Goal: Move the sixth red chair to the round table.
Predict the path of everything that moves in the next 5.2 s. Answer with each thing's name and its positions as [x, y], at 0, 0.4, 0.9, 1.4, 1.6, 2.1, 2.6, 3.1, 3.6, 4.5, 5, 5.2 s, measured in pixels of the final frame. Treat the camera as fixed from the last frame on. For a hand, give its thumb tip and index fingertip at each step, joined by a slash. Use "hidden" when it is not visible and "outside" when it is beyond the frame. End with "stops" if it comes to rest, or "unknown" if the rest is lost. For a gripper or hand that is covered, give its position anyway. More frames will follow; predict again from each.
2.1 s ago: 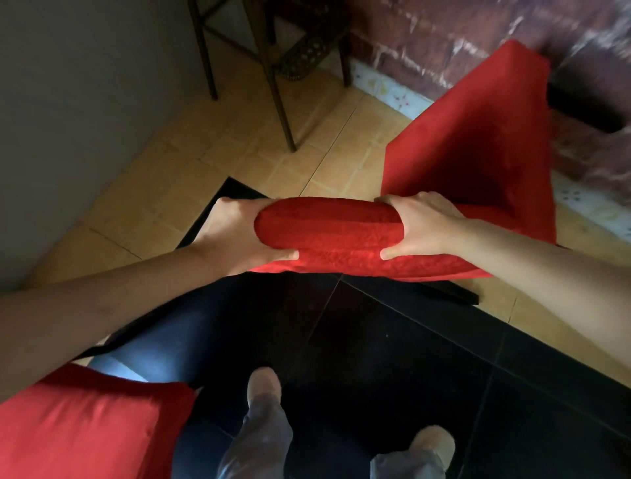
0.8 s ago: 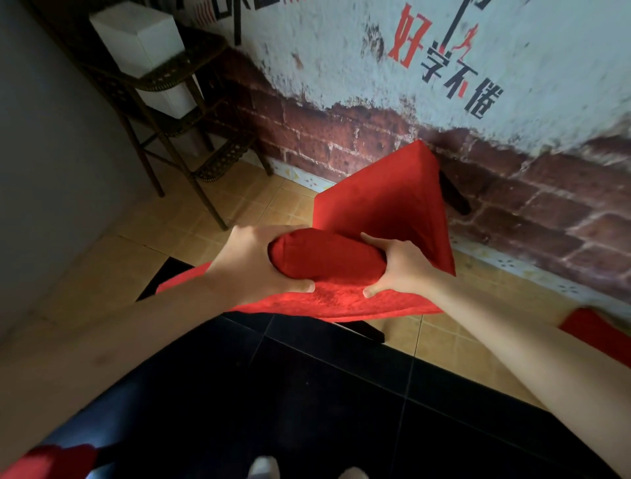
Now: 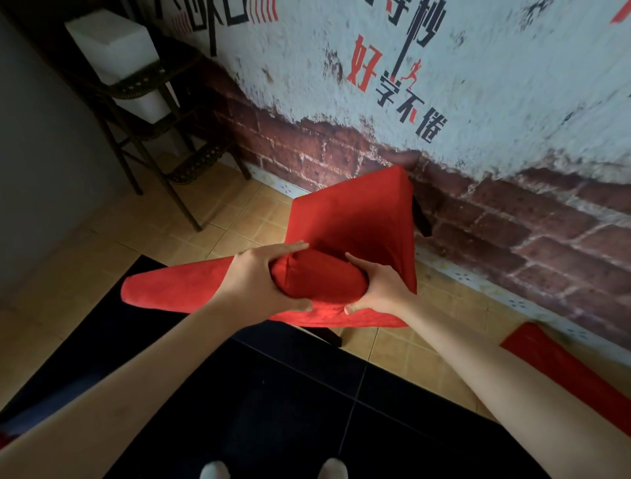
red fabric-covered chair: [335, 252] [334, 249] [338, 258] [344, 258] [342, 256] [342, 260] [341, 274] [318, 278] [327, 272] [349, 271] [356, 278] [350, 291]
left hand: [310, 308]/[308, 243] [288, 323]/[292, 240] [317, 322]/[313, 240] [328, 332]/[311, 225] [325, 323]/[304, 237] [318, 328]/[305, 237] [261, 305]/[286, 251] [196, 322]/[227, 273] [211, 310]/[237, 250] [262, 314]/[279, 256] [284, 303]/[314, 254] [292, 316]/[327, 270]
right hand: [343, 315]/[346, 251] [341, 317]/[338, 245] [359, 315]/[354, 252] [407, 326]/[402, 229] [386, 335]/[370, 234] [374, 329]/[358, 242] [353, 318]/[352, 241] [279, 314]/[276, 254] [300, 307]/[311, 238] [407, 322]/[406, 246] [426, 362]/[435, 295] [410, 417]/[430, 349]

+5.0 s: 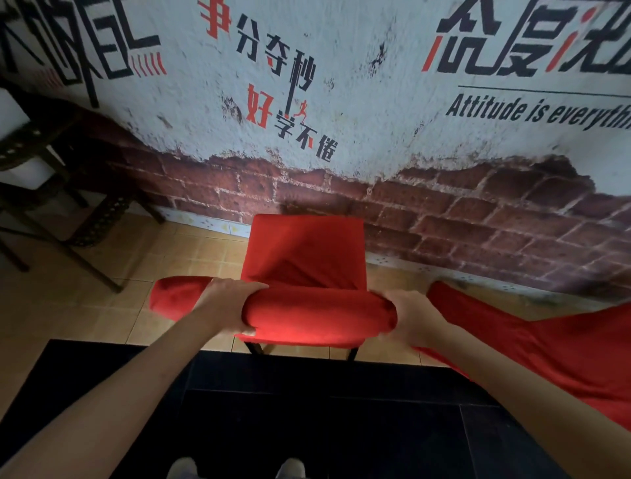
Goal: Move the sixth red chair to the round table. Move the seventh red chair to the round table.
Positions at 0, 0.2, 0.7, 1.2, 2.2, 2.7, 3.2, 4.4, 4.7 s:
red fabric-covered chair: [301, 288] [306, 304] [304, 312] [266, 350] outside [232, 329] stops
left hand: [258, 329]/[270, 280] [267, 338]/[283, 290] [256, 342]/[273, 299] [219, 387]/[242, 339] outside outside outside/[455, 456] [528, 346]/[521, 298] [525, 335]/[517, 296]
right hand: [376, 332]/[368, 284] [377, 377]/[376, 324] [367, 386]/[373, 328] [338, 448]/[350, 382] outside outside outside [600, 378]/[612, 349] [582, 368]/[596, 351]

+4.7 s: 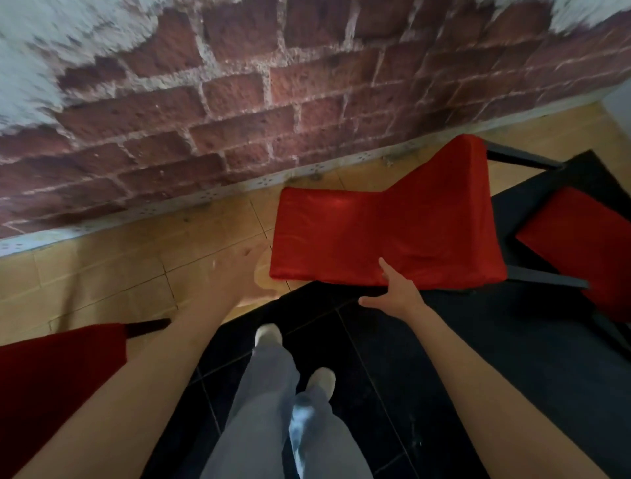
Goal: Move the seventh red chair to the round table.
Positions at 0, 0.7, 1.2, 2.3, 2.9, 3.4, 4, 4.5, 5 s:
red fabric-covered chair: [389, 232] [389, 232] [389, 232] [375, 239] [370, 238] [368, 254] [353, 277] [338, 286] [339, 271]
left hand: [280, 293]/[269, 236] [309, 282]/[290, 261] [313, 268]/[287, 266] [315, 264]/[286, 267] [315, 265]/[285, 267] [311, 283]/[278, 288] [287, 308]/[249, 315] [261, 311]/[224, 317] [264, 285]/[225, 290]
right hand: [355, 299]/[382, 256] [341, 284]/[357, 276] [343, 269]/[365, 271] [348, 266]/[370, 270] [347, 268]/[370, 272] [347, 281]/[374, 283] [328, 306]/[359, 308] [308, 310]/[341, 315] [304, 285]/[341, 287]

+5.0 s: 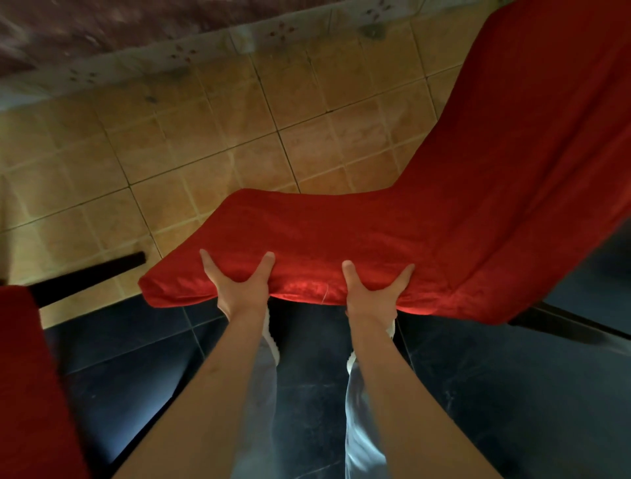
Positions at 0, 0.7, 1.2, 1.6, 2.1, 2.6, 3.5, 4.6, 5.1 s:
red fabric-covered chair: [424, 242] [437, 194] [435, 196] [431, 201] [383, 207] [364, 207] [360, 208] [577, 185] outside
left hand: [271, 250]/[201, 251] [273, 191]/[211, 196] [272, 194]/[212, 200] [264, 212]/[209, 198] [208, 261]/[170, 194] [209, 261]/[183, 194] [203, 256]/[189, 199] [186, 273]/[82, 38] unknown
right hand: [347, 258]/[415, 266] [361, 197]/[417, 203] [362, 198]/[416, 205] [361, 207]/[414, 195] [265, 248]/[285, 179] [259, 253]/[268, 192] [263, 254]/[275, 209] [333, 245]/[376, 186] [615, 274]/outside

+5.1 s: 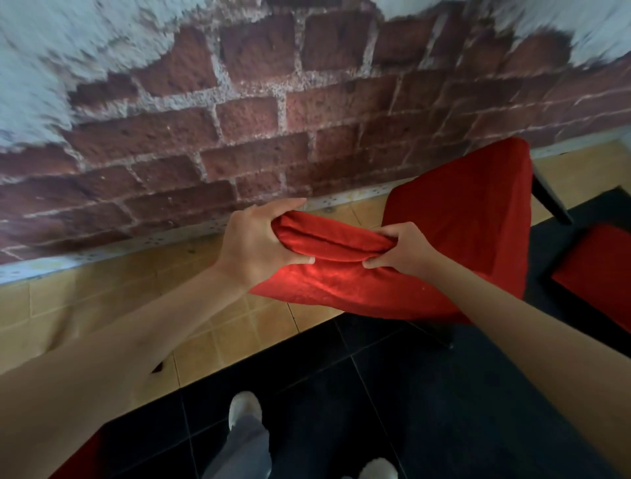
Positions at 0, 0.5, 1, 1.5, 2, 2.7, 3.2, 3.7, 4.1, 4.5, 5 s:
red fabric-covered chair: [424, 252] [463, 253] [552, 263] outside outside outside outside outside outside outside outside
left hand: [318, 262]/[302, 199] [376, 262]/[362, 193] [480, 282]/[464, 196] outside outside outside outside outside outside outside outside
right hand: [359, 266]/[361, 236] [408, 269]/[401, 226] [477, 285]/[476, 241] [598, 296]/[609, 247] outside outside outside outside outside outside outside

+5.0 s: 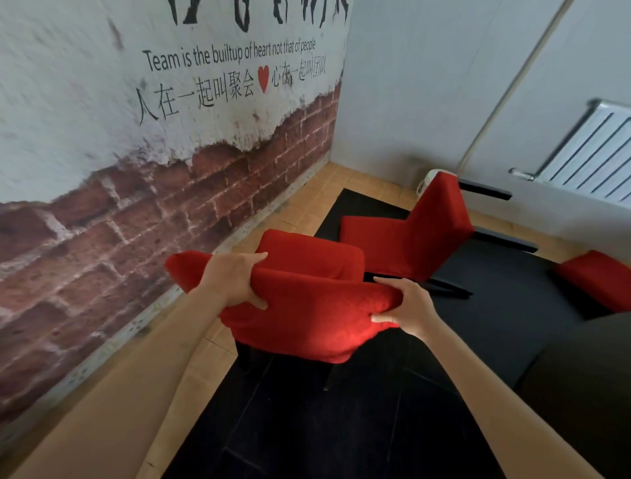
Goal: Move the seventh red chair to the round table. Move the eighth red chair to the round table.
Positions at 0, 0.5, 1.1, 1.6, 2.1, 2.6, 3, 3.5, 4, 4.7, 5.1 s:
red fabric-covered chair: [301, 296] [294, 309] [257, 322] [234, 323] [232, 319] [230, 322] [235, 312] stops
left hand: [271, 312]/[267, 250] [262, 322]/[264, 282] [206, 341]/[210, 297] [181, 339]/[179, 287] [184, 346]/[185, 301] [206, 319]/[206, 260] [306, 269]/[298, 230] [380, 245]/[367, 220] [383, 209]/[371, 192] [381, 205]/[366, 195] [374, 232]/[360, 223]
right hand: [368, 321]/[374, 278] [362, 339]/[370, 296] [312, 342]/[326, 295] [287, 336]/[298, 293] [293, 340]/[304, 296] [295, 327]/[323, 275] [385, 286]/[411, 256] [448, 245]/[470, 227] [433, 211]/[449, 205] [413, 206]/[423, 205] [395, 229]/[404, 229]

